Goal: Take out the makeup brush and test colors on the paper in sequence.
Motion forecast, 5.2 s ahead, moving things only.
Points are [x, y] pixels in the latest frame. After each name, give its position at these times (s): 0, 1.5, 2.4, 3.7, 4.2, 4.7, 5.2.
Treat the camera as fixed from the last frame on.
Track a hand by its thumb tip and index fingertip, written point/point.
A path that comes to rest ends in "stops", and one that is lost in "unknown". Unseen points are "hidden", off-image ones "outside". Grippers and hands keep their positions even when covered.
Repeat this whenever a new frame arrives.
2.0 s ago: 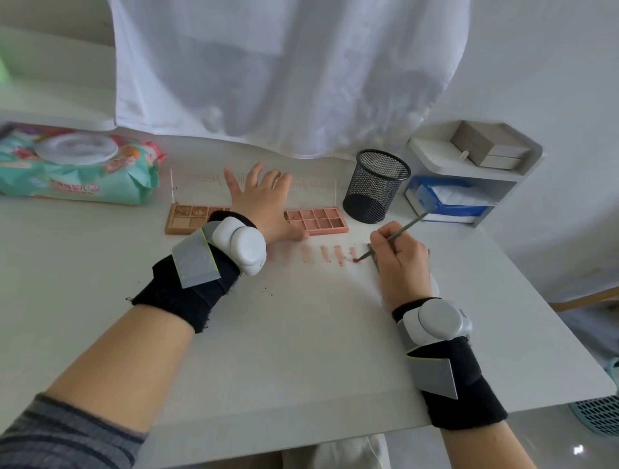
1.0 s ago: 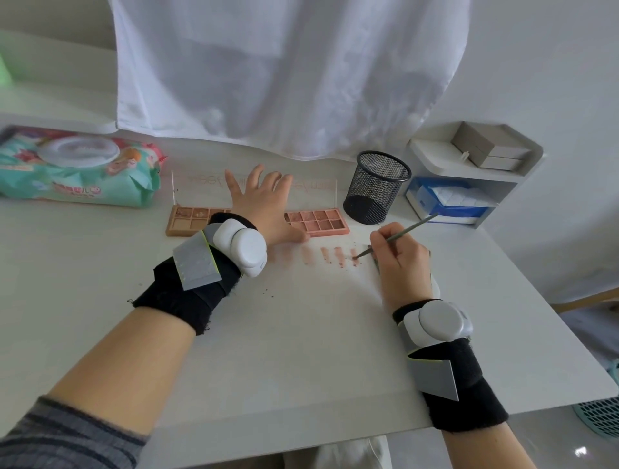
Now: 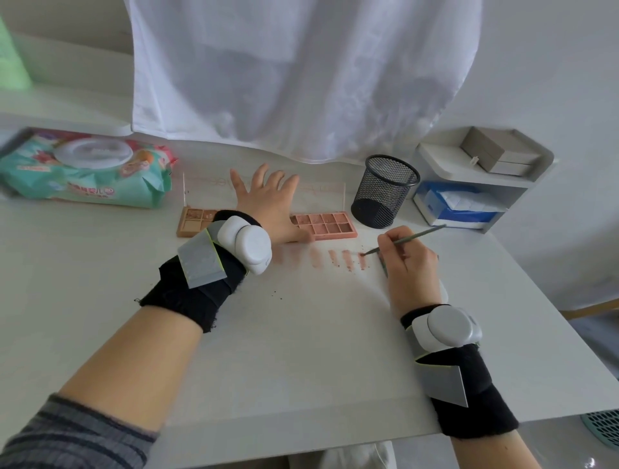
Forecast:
thin green makeup brush: [403, 240] [327, 203] [333, 204] [445, 249] [446, 240] [422, 244] [416, 246]
left hand: [316, 231]/[297, 173] [295, 240]/[290, 176] [296, 241]/[290, 176] [384, 284]/[372, 263] [437, 330]/[439, 288] [420, 319]/[419, 287] [417, 316]/[416, 294]
right hand: [382, 234]/[379, 247] [305, 198]/[303, 206] [311, 196]/[313, 208] [432, 226]/[419, 238] [427, 223]/[422, 234] [401, 235]/[397, 248] [397, 239]/[394, 250]

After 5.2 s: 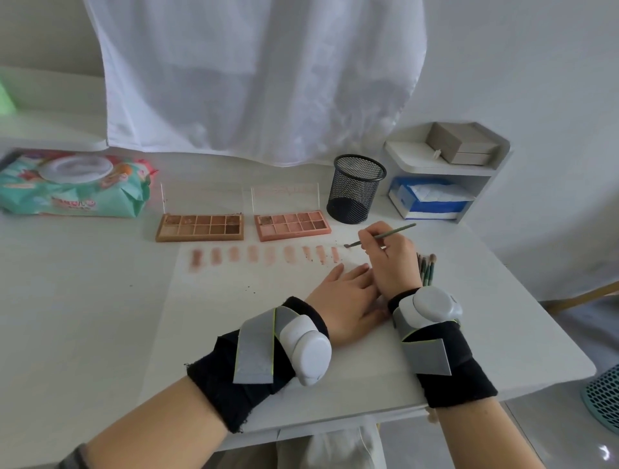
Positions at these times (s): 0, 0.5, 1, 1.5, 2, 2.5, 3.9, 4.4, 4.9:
thin green makeup brush: [381, 236] [386, 235] [394, 229] [381, 233] [386, 232] [383, 233] [300, 206] [303, 204] [378, 216]
left hand: [385, 302]/[387, 282] [385, 303]/[386, 280] [385, 303]/[384, 279] [385, 303]/[386, 280] [384, 302]/[385, 279] [383, 301]/[383, 285] [255, 234]/[263, 228] [256, 234]/[262, 230] [297, 248]/[298, 240]
right hand: [363, 230]/[361, 241] [370, 230]/[370, 247] [376, 221]/[374, 240] [362, 229]/[361, 239] [368, 227]/[366, 244] [364, 228]/[362, 239] [280, 204]/[280, 210] [285, 198]/[284, 205] [364, 201]/[362, 208]

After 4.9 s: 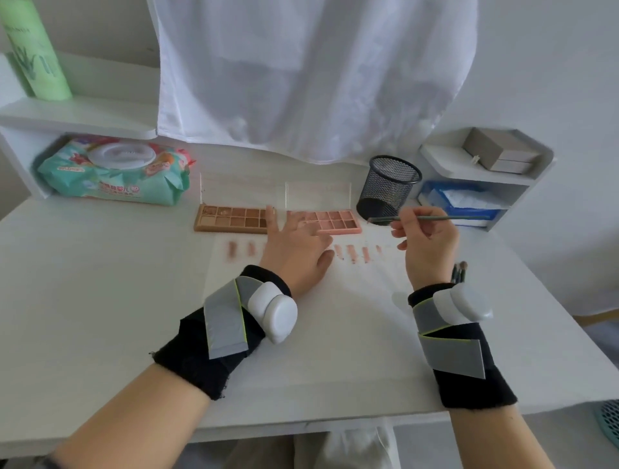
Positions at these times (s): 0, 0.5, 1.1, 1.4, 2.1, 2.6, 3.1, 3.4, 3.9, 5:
thin green makeup brush: [418, 219] [433, 238] [428, 240] [425, 240] [421, 239] [426, 241] [426, 242] [432, 241] [422, 240] [400, 221]
left hand: [332, 245]/[331, 237] [378, 267]/[357, 245] [377, 267]/[355, 246] [376, 267]/[353, 247] [376, 269]/[350, 247] [413, 317]/[400, 295] [399, 303]/[396, 277] [395, 300]/[391, 274] [356, 281]/[343, 280] [253, 243]/[234, 210]
right hand: [405, 203]/[402, 210] [416, 223]/[414, 232] [411, 228]/[407, 240] [409, 230]/[404, 241] [405, 230]/[400, 240] [409, 229]/[405, 241] [410, 231]/[405, 244] [416, 229]/[410, 242] [407, 228]/[403, 241] [391, 227]/[392, 201]

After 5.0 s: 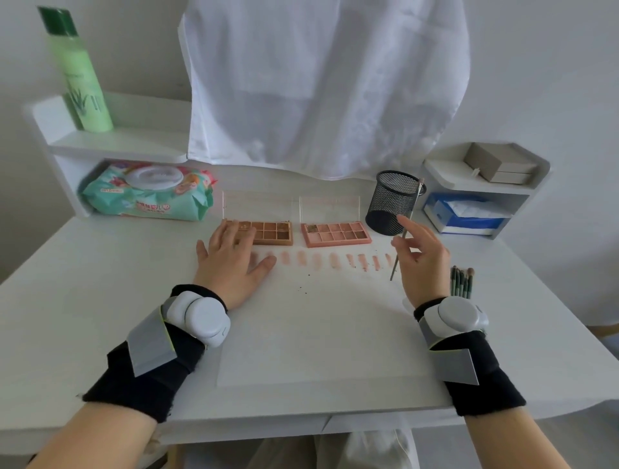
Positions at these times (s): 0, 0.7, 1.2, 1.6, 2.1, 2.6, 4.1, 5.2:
thin green makeup brush: [406, 230] [423, 292] [419, 296] hidden hidden hidden hidden hidden
pink eyeshadow palette: [336, 233] [336, 233] [336, 233] [336, 233] [337, 234] [334, 235] [329, 229] [291, 208]
brown eyeshadow palette: [259, 232] [259, 232] [259, 232] [259, 232] [259, 232] [259, 232] [259, 232] [261, 209]
bunch of green makeup brushes: [462, 285] [462, 285] [452, 308] [438, 288] [443, 281] stops
left hand: [271, 253]/[253, 224] [358, 279]/[350, 251] [391, 288]/[385, 262] [400, 295]/[403, 274] [318, 213]/[324, 179] [299, 205]/[312, 190] [311, 233]/[315, 225] [251, 174]/[259, 183]
right hand: [398, 236]/[398, 212] [406, 282]/[407, 272] [412, 287]/[445, 276] [420, 274]/[423, 258] [404, 237]/[403, 217] [346, 196]/[328, 171] [327, 240]/[322, 219] [293, 220]/[290, 206]

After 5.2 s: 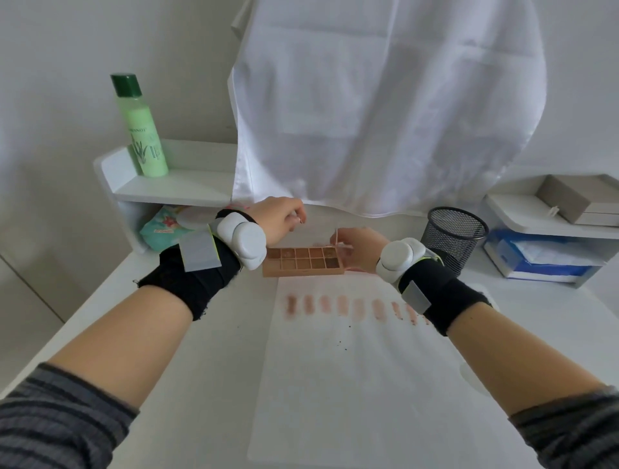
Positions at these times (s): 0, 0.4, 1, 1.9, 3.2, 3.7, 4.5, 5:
brown eyeshadow palette: [303, 260] [343, 279] [368, 278] [361, 278] stops
green makeup brush with dark tip: hidden hidden hidden hidden [435, 242] [423, 255] [420, 256] [415, 256]
left hand: [294, 214]/[302, 222] [330, 232]/[337, 234] [354, 234]/[361, 232] [462, 323]/[466, 325] [389, 271]/[392, 266] [375, 312]/[376, 304] [384, 294]/[385, 285] [381, 299]/[380, 292]
right hand: [336, 259]/[332, 244] [386, 232]/[370, 226] [444, 252]/[426, 257] [484, 330]/[494, 336] [433, 231]/[425, 238] [412, 247]/[407, 254] [409, 250]/[404, 261] [404, 252]/[399, 262]

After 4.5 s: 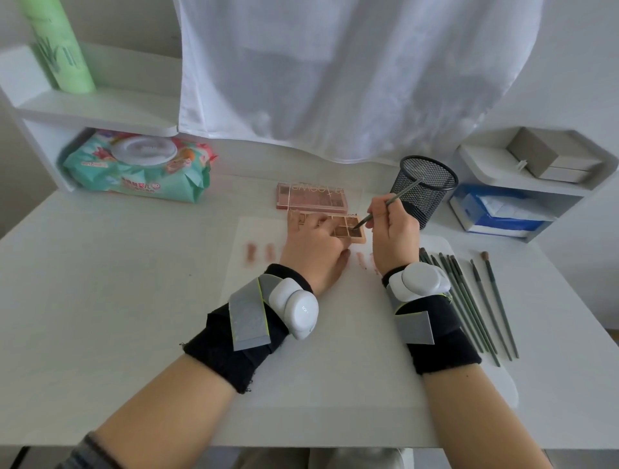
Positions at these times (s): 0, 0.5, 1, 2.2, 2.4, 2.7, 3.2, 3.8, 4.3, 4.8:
green makeup brush with dark tip: [388, 204] [383, 204] [388, 204] [391, 203] [390, 204] [389, 204] [402, 197] [274, 231] [262, 241] [267, 240]
left hand: [349, 244]/[350, 235] [345, 248]/[345, 242] [350, 244]/[356, 232] [349, 244]/[355, 234] [349, 244]/[354, 235] [348, 244]/[354, 234] [316, 229]/[320, 225] [232, 233]/[243, 234] [238, 231]/[254, 221] [236, 229]/[252, 220]
right hand: [377, 198]/[371, 210] [373, 199]/[367, 210] [381, 196]/[376, 211] [384, 196]/[375, 209] [383, 198]/[376, 211] [382, 196]/[377, 211] [398, 182]/[383, 199] [254, 226]/[257, 245] [244, 241]/[249, 257] [247, 239]/[249, 251]

